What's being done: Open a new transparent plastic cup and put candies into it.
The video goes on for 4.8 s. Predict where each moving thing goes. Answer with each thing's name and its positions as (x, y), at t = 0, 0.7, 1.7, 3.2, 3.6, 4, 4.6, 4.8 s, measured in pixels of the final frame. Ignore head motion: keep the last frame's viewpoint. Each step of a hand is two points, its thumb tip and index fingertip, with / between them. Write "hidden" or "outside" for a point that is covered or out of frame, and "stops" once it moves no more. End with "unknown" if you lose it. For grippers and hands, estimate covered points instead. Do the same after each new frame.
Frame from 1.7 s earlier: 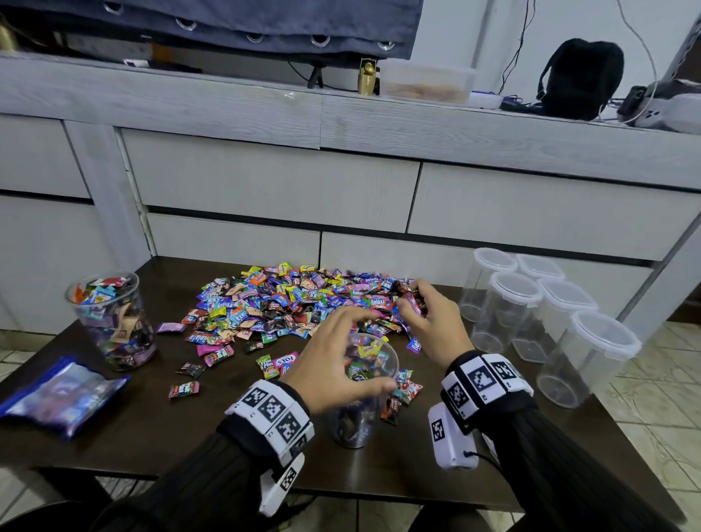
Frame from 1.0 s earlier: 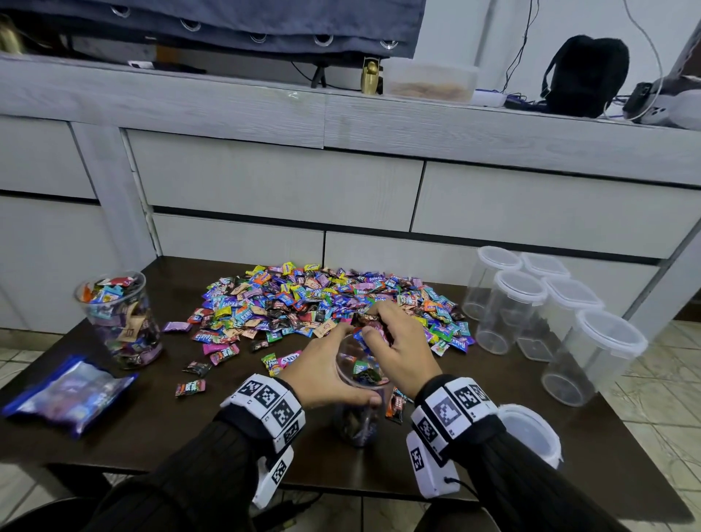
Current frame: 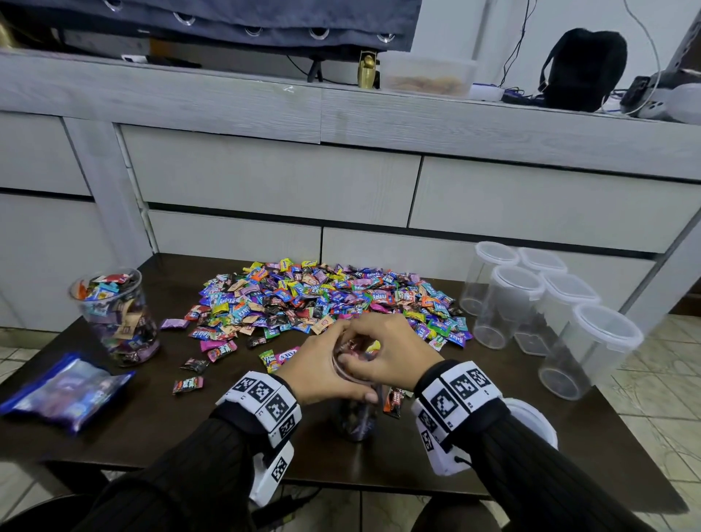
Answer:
handful of wrapped candies: hidden hidden hidden (323, 338) (319, 311) (346, 278) (378, 340) (381, 340)
handful of wrapped candies: hidden hidden hidden (376, 329) (396, 316) (402, 303) (406, 310) (407, 311)
left hand: (371, 397)/(365, 333) (310, 376)/(281, 331) (346, 370)/(343, 324) (324, 350)/(322, 334) (326, 315)/(318, 321) (357, 289)/(347, 301) (381, 347)/(353, 333) (381, 355)/(350, 339)
right hand: (342, 356)/(341, 343) (383, 407)/(412, 345) (345, 362)/(351, 324) (363, 348)/(370, 343) (381, 318)/(388, 314) (384, 302)/(392, 293) (389, 312)/(395, 311) (391, 313)/(398, 313)

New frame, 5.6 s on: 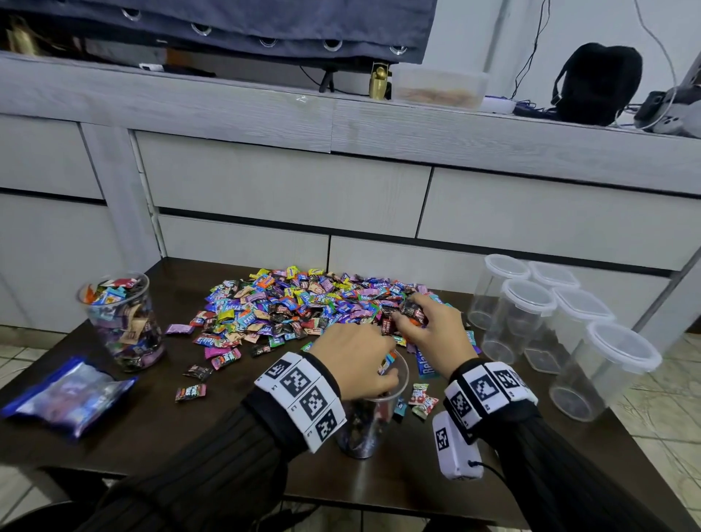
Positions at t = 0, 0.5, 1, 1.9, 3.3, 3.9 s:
handful of wrapped candies: (387, 362) (385, 366) (372, 366) hidden hidden hidden
handful of wrapped candies: (413, 313) (412, 310) (411, 297) (370, 340) (376, 330) (339, 369)
left hand: (401, 360)/(388, 345) (405, 370)/(403, 366) (390, 413)/(366, 323) (388, 403)/(366, 335) (386, 398)/(368, 335) (371, 408)/(372, 341)
right hand: (392, 312)/(402, 315) (392, 309)/(401, 307) (391, 296)/(401, 300) (359, 345)/(364, 345) (356, 329)/(366, 334) (373, 326)/(372, 326)

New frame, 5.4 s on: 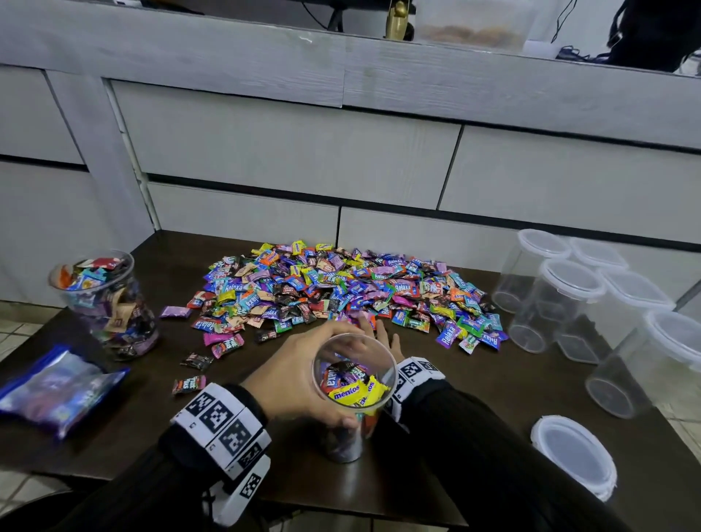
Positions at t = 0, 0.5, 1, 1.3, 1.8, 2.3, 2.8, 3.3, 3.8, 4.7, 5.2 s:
clear plastic cup with candies: (352, 397) (351, 391) (353, 389) (365, 388) (387, 390) (393, 394) (391, 394) (392, 395) (392, 393) (393, 390) (378, 385)
handful of wrapped candies: hidden hidden hidden (398, 324) (447, 300) (400, 306) (404, 334) (404, 343) (399, 366) (388, 366) (388, 366)
few wrapped candies: hidden hidden hidden hidden hidden hidden hidden hidden hidden (437, 392) (418, 380)
left hand: (358, 419)/(364, 333) (358, 411)/(364, 327) (363, 409)/(364, 328) (375, 405)/(375, 326) (403, 405)/(398, 328) (415, 403)/(404, 330) (403, 398)/(400, 332) (405, 400)/(407, 317) (403, 400)/(402, 329) (402, 402)/(401, 327) (388, 401)/(386, 324)
right hand: (335, 354)/(346, 330) (340, 352)/(337, 332) (361, 361)/(356, 339) (383, 335)/(396, 312) (428, 301)/(442, 291) (376, 312)/(386, 296) (385, 334)/(393, 331) (379, 339)/(378, 331) (380, 317)/(384, 319) (409, 321)/(405, 321) (400, 402)/(431, 340)

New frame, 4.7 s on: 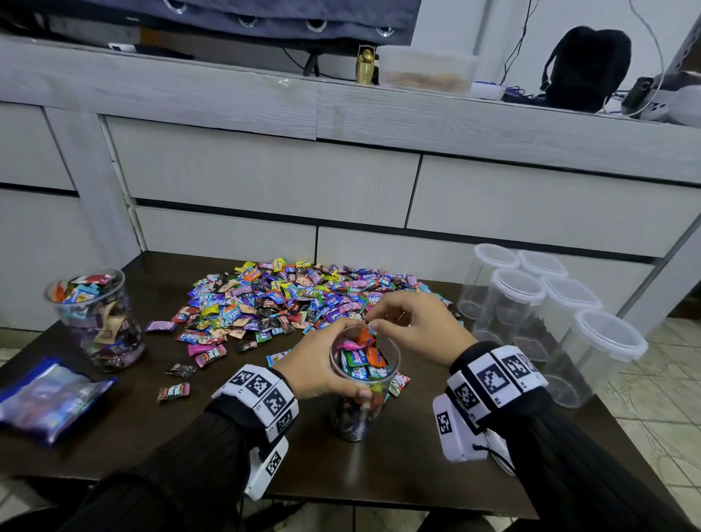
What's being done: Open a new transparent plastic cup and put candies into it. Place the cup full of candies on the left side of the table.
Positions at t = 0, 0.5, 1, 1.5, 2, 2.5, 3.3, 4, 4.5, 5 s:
clear plastic cup with candies: (359, 384) (347, 380) (347, 380) (347, 383) (347, 384) (346, 383) (343, 388) (342, 390) (303, 406) (150, 392)
few wrapped candies: (398, 384) (388, 381) (394, 368) (401, 354) (397, 332) (391, 363) (349, 342) (338, 354) hidden hidden
left hand: (367, 394)/(366, 328) (354, 394)/(354, 327) (356, 395)/(354, 328) (358, 395)/(355, 329) (355, 395)/(352, 330) (355, 393)/(353, 327) (358, 394)/(353, 328) (354, 394)/(352, 328) (311, 409)/(323, 333) (167, 383)/(168, 321)
right hand: (371, 321)/(368, 322) (370, 401)/(400, 345) (367, 382)/(367, 372) (399, 354)/(384, 344) (397, 333)/(386, 323) (395, 369)/(381, 362) (348, 356)/(338, 331) (336, 364)/(326, 343) (379, 353)/(377, 348) (369, 410)/(377, 379)

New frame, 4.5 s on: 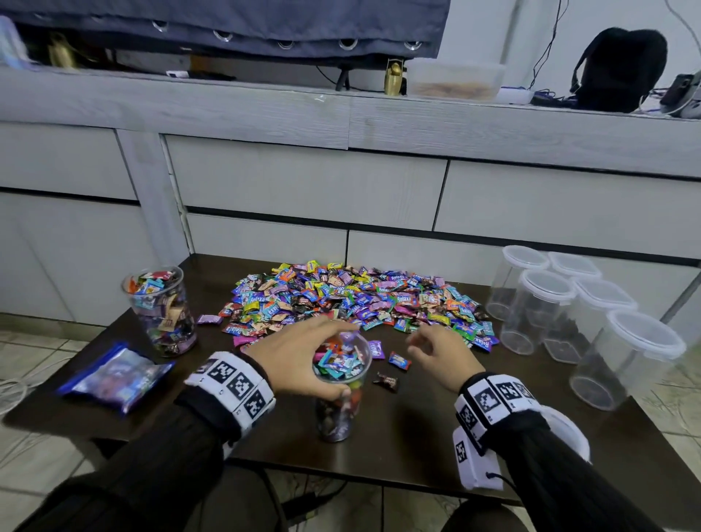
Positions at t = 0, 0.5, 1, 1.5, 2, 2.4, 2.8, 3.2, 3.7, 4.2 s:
clear plastic cup with candies: (340, 387) (209, 369) (176, 349) (184, 334) (176, 332) stops
empty clear plastic cup: (620, 363) (620, 363) (620, 363) (620, 363) (620, 363) (616, 364) (612, 366) (475, 338) (370, 385) (370, 383)
round translucent lid: (646, 332) (646, 332) (646, 332) (646, 332) (646, 332) (639, 326) (632, 326) (495, 300) (379, 348) (375, 346)
left hand: (346, 390)/(356, 325) (223, 362)/(221, 311) (197, 339)/(177, 287) (205, 327)/(185, 279) (381, 406)/(382, 368) (393, 449)/(398, 403) (392, 448)/(397, 405) (394, 438)/(391, 375) (388, 400)/(376, 324) (391, 395)/(377, 334)
right hand: (408, 346)/(406, 342) (398, 401)/(406, 374) (399, 402)/(405, 373) (399, 402)/(407, 375) (508, 304)/(514, 288) (588, 331)/(657, 321) (603, 340)/(658, 325) (473, 327)/(499, 291) (376, 381)/(380, 332) (375, 296)/(387, 328)

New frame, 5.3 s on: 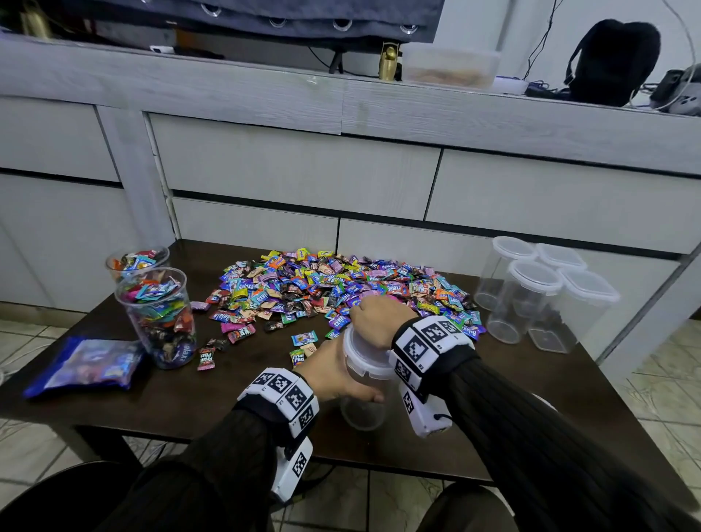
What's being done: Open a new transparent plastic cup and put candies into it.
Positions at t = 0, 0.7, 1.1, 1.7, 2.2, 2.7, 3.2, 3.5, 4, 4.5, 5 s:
empty clear plastic cup: (367, 384) (370, 369) (375, 375) (377, 375) (377, 357) (381, 360) (382, 365) (387, 364) (377, 370) stops
round translucent lid: (369, 351) (370, 312) (377, 314) (377, 313) (389, 321) (404, 340) (399, 322) (419, 305) (522, 414) hidden hidden
left hand: (383, 397)/(374, 341) (391, 349)/(388, 312) (402, 355)/(390, 336) (405, 342)/(369, 329) (410, 361)/(367, 316) (410, 380)/(376, 324) (427, 374)/(403, 319) (416, 380)/(401, 324) (387, 390)/(372, 319) (286, 321)/(248, 302) (301, 340)/(259, 309)
right hand: (356, 303)/(361, 316) (359, 334)/(366, 306) (380, 335)/(388, 309) (396, 325)/(390, 303) (414, 283)/(413, 302) (407, 291)/(398, 317) (374, 323)/(394, 309) (394, 313)/(405, 295) (494, 396)/(518, 376) (446, 373)/(476, 332) (414, 333)/(459, 309)

